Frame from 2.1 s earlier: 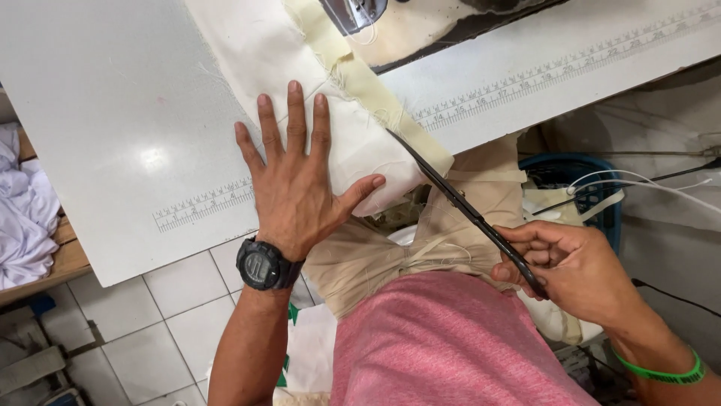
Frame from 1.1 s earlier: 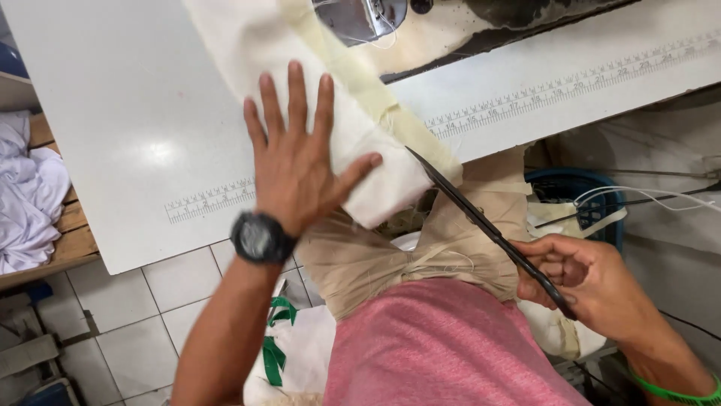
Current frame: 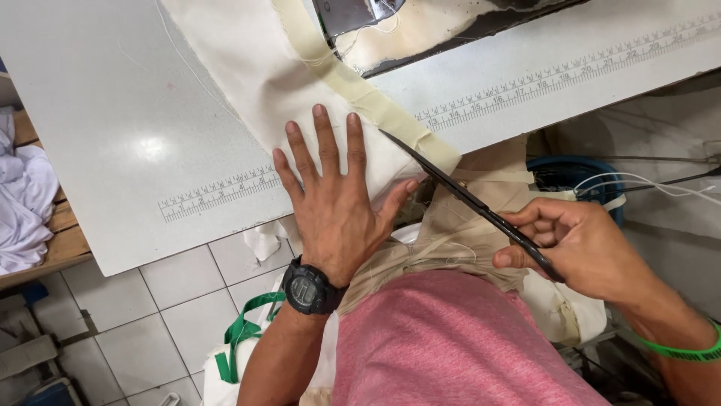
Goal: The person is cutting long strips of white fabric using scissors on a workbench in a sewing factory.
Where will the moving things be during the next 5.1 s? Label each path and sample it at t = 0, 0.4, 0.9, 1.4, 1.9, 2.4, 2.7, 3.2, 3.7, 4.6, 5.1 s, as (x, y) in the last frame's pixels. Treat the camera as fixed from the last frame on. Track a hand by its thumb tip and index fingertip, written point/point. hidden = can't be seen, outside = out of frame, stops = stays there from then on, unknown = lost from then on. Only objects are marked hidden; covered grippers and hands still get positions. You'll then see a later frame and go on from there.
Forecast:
large black scissors: (475, 205) (476, 207) (472, 208) (470, 200) (459, 193) (472, 206) (457, 195) (449, 188) (476, 199) (449, 189) (435, 185)
white fabric strip with yellow backing: (299, 88) (307, 98) (248, 94) (244, 97) (235, 97) (223, 112) (211, 111) (211, 112) (200, 117) (208, 124) (214, 125)
left hand: (418, 182)/(350, 113) (348, 127)/(269, 21) (359, 156)/(264, 80) (374, 166)/(277, 92) (366, 153)/(280, 90) (351, 158)/(256, 84) (358, 163)/(264, 88) (383, 173)/(288, 100) (342, 163)/(249, 93) (383, 184)/(292, 117) (388, 188)/(297, 121)
right hand: (497, 264)/(496, 227) (497, 265)/(498, 233) (502, 268)/(497, 227) (493, 259)/(494, 222) (483, 250)/(488, 217) (502, 264)/(497, 224) (486, 250)/(486, 219) (473, 243)/(478, 214) (510, 260)/(505, 218) (479, 246)/(482, 215) (460, 234)/(459, 206)

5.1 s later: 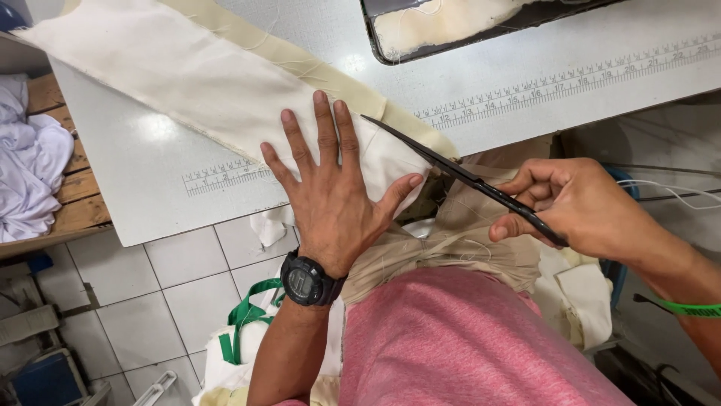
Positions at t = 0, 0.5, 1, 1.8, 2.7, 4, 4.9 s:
large black scissors: (469, 178) (500, 197) (481, 190) (489, 200) (449, 183) (427, 176) (398, 159)
white fabric strip with yellow backing: (254, 99) (264, 113) (277, 119) (306, 129) (313, 139) (330, 147) (336, 152)
left hand: (422, 177)/(338, 101) (378, 158)/(288, 84) (389, 164)/(298, 92) (358, 150)/(269, 78) (397, 174)/(304, 112) (393, 170)/(295, 117) (400, 175)/(306, 119)
right hand: (492, 229)/(491, 202) (527, 257)/(528, 225) (508, 246)/(511, 217) (511, 254)/(514, 223) (468, 242)/(476, 210) (445, 233)/(459, 200) (415, 217)/(433, 185)

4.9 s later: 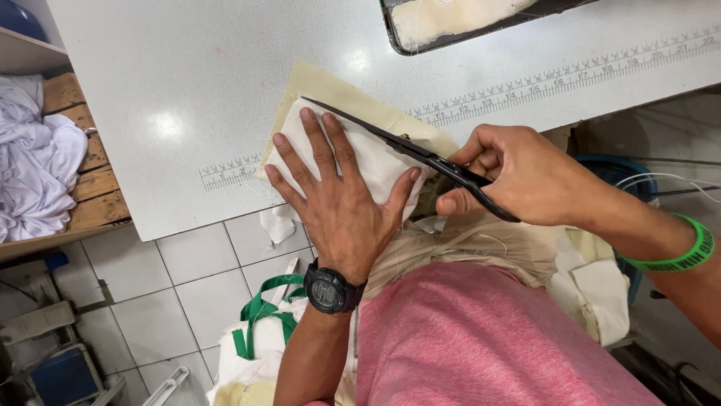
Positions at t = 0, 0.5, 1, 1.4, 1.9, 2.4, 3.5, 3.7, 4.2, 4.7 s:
large black scissors: (419, 153) (396, 140) (389, 128) (545, 101) (633, 6) (556, 181) (540, 197) (550, 210) (515, 207) (509, 194)
white fabric strip with yellow backing: (355, 147) (353, 150) (355, 142) (322, 140) (283, 105) (375, 116) (390, 137) stops
left hand: (419, 169)/(325, 114) (416, 170)/(326, 115) (417, 173)/(331, 117) (356, 145)/(287, 90) (336, 95)/(269, 69) (401, 150)/(387, 92) (428, 143)/(391, 81) (432, 146)/(382, 85) (432, 149)/(378, 90) (432, 147)/(375, 87)
right hand: (437, 212)/(455, 180) (412, 198)/(432, 163) (399, 181)/(427, 155) (554, 181)/(580, 129) (598, 76)/(668, 15) (590, 257)/(589, 193) (569, 254)/(563, 210) (598, 282)/(584, 231) (549, 275)/(542, 227) (537, 255)/(538, 224)

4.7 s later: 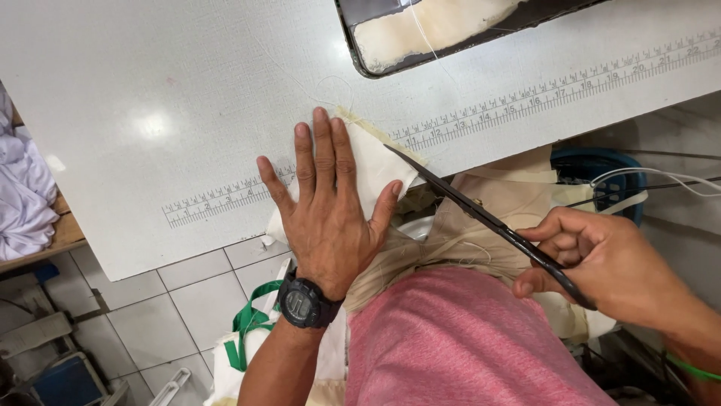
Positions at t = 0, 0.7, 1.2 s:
large black scissors: (487, 219) (461, 200) (432, 180)
right hand: (514, 283)/(517, 249) (479, 258)/(490, 231) (452, 252)/(463, 201)

